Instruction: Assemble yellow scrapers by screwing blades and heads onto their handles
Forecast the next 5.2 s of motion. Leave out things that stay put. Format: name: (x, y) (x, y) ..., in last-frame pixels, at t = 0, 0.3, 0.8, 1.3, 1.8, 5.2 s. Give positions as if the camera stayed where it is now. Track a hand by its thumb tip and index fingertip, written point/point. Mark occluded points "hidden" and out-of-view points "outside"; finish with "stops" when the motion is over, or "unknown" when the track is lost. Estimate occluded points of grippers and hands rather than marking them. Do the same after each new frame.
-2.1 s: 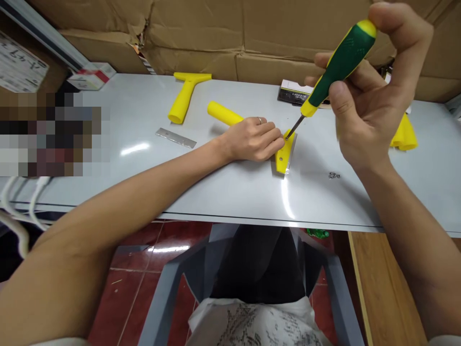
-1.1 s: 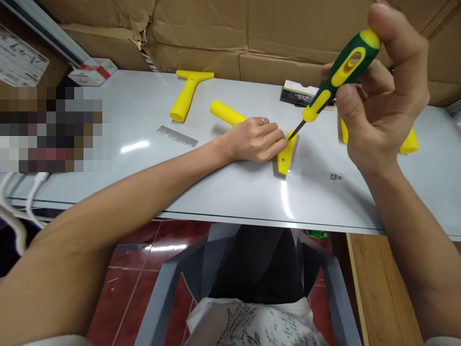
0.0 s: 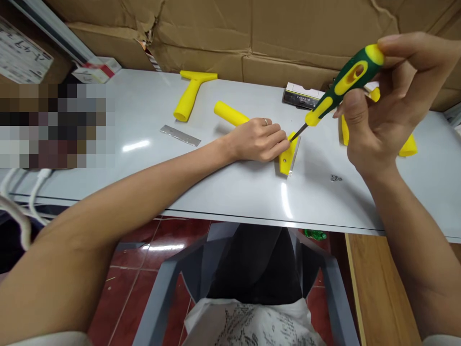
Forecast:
green and yellow screwdriver: (336, 92) (336, 93) (331, 96) (336, 91) (340, 96) (353, 91)
yellow scraper with blade: (260, 136) (260, 135) (259, 137) (260, 135) (264, 139) (279, 144)
left hand: (281, 140)/(273, 145) (282, 140)/(273, 145) (281, 141)/(273, 146) (286, 139)/(276, 146) (291, 149)/(289, 143) (273, 141)/(279, 141)
right hand: (333, 124)/(378, 41) (343, 127)/(396, 41) (360, 118)/(377, 44) (340, 122)/(375, 43) (353, 106)/(377, 45) (362, 94)/(383, 38)

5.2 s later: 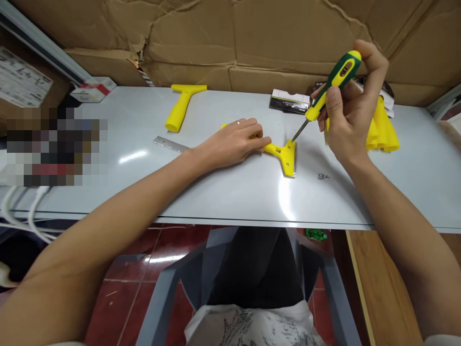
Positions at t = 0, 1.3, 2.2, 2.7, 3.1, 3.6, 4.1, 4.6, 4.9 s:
green and yellow screwdriver: (327, 94) (320, 103) (348, 82) (320, 100) (317, 103) (315, 102) (310, 103) (307, 104) (314, 107)
right hand: (333, 97)/(348, 45) (301, 124)/(330, 61) (340, 83)/(376, 30) (322, 102)/(342, 52) (322, 103)/(335, 56) (323, 108)/(334, 55) (301, 124)/(321, 60) (296, 129)/(320, 65) (291, 122)/(322, 68)

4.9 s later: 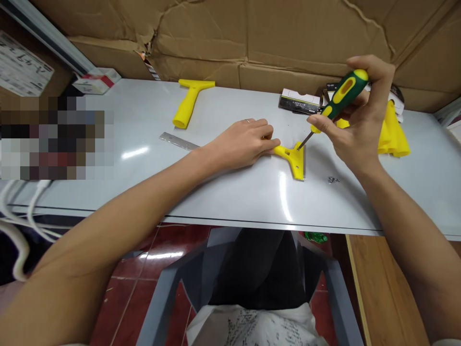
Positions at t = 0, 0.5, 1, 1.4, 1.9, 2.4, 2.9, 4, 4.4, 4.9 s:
green and yellow screwdriver: (333, 108) (331, 104) (354, 88) (334, 102) (335, 100) (334, 101) (334, 102) (329, 108) (333, 105) (334, 103)
right hand: (309, 123)/(345, 67) (312, 121)/(349, 47) (347, 110)/(388, 32) (337, 113)/(357, 49) (334, 114)/(357, 51) (332, 119)/(352, 54) (326, 121)/(348, 60) (323, 134)/(340, 74) (307, 128)/(348, 68) (315, 114)/(344, 61)

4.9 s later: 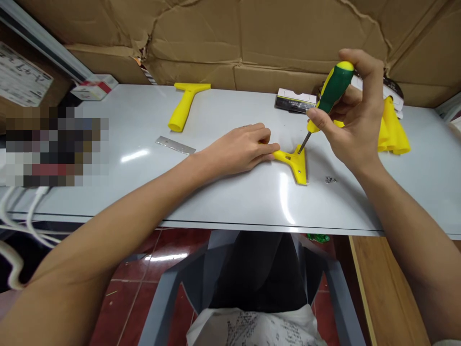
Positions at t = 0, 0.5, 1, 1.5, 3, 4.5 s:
green and yellow screwdriver: (326, 104) (334, 99) (329, 106) (324, 107) (317, 112) (319, 106)
right hand: (307, 115)/(334, 60) (319, 112)/(355, 48) (326, 107)/(347, 56) (325, 112)/(340, 60) (318, 134)/(324, 78) (298, 126)/(322, 64)

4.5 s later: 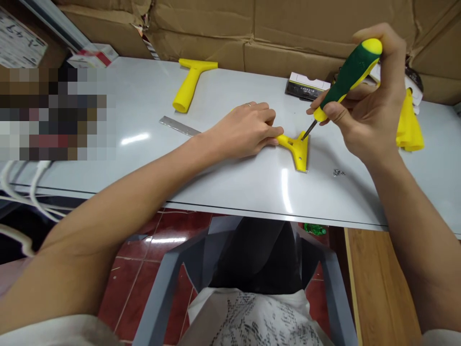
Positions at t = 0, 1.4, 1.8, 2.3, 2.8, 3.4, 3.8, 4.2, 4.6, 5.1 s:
green and yellow screwdriver: (341, 88) (360, 64) (348, 99) (325, 125) hidden hidden hidden (324, 144) stops
yellow scraper with blade: (278, 138) (283, 139) (278, 139) (265, 125) (253, 114) (250, 112) (250, 113) (250, 113) (251, 115) (233, 59)
black and white cardboard sleeve: (306, 87) (306, 87) (306, 87) (306, 87) (306, 87) (307, 93) (305, 98) (303, 98) (296, 97) (294, 106)
left hand: (277, 139)/(276, 138) (279, 140)/(277, 138) (276, 142)/(297, 135) (277, 131)/(282, 124) (276, 118)/(268, 114) (280, 95)/(267, 113) (282, 96)/(270, 113) (270, 110)/(266, 111) (270, 110)/(269, 110) (262, 35)/(241, 65)
right hand: (314, 111)/(351, 38) (328, 102)/(364, 44) (328, 114)/(338, 77) (316, 132)/(312, 115) (306, 115)/(305, 106) (308, 117)/(302, 111) (308, 117)/(303, 112) (304, 127)/(297, 113) (304, 132)/(295, 113) (295, 125)/(290, 112)

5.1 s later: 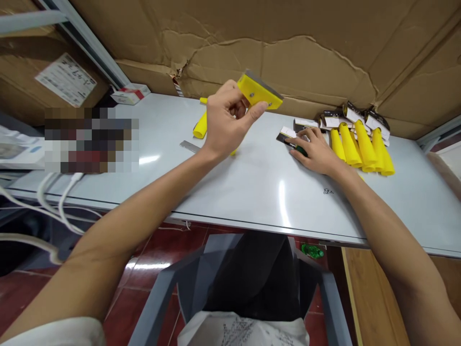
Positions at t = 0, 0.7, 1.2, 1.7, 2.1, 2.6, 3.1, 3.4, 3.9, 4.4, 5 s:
yellow scraper with blade: (246, 108) (257, 89) (267, 94) (276, 105) (283, 112) (292, 125) (300, 133) (299, 131) (313, 156) (309, 152) (384, 111)
black and white cardboard sleeve: (290, 137) (326, 114) (327, 115) (323, 118) (319, 120) (317, 133) (320, 135) (314, 135) (299, 142) (295, 127) (387, 82)
left hand: (268, 97)/(251, 110) (230, 71)/(229, 86) (237, 78)/(229, 92) (253, 92)/(235, 105) (263, 99)/(241, 109) (273, 113)/(247, 113) (276, 121)/(250, 118) (274, 113)/(245, 114) (296, 135)/(274, 138) (280, 131)/(273, 123) (274, 127)/(266, 112)
right hand: (291, 151)/(286, 140) (327, 122)/(320, 112) (320, 132)/(329, 107) unknown

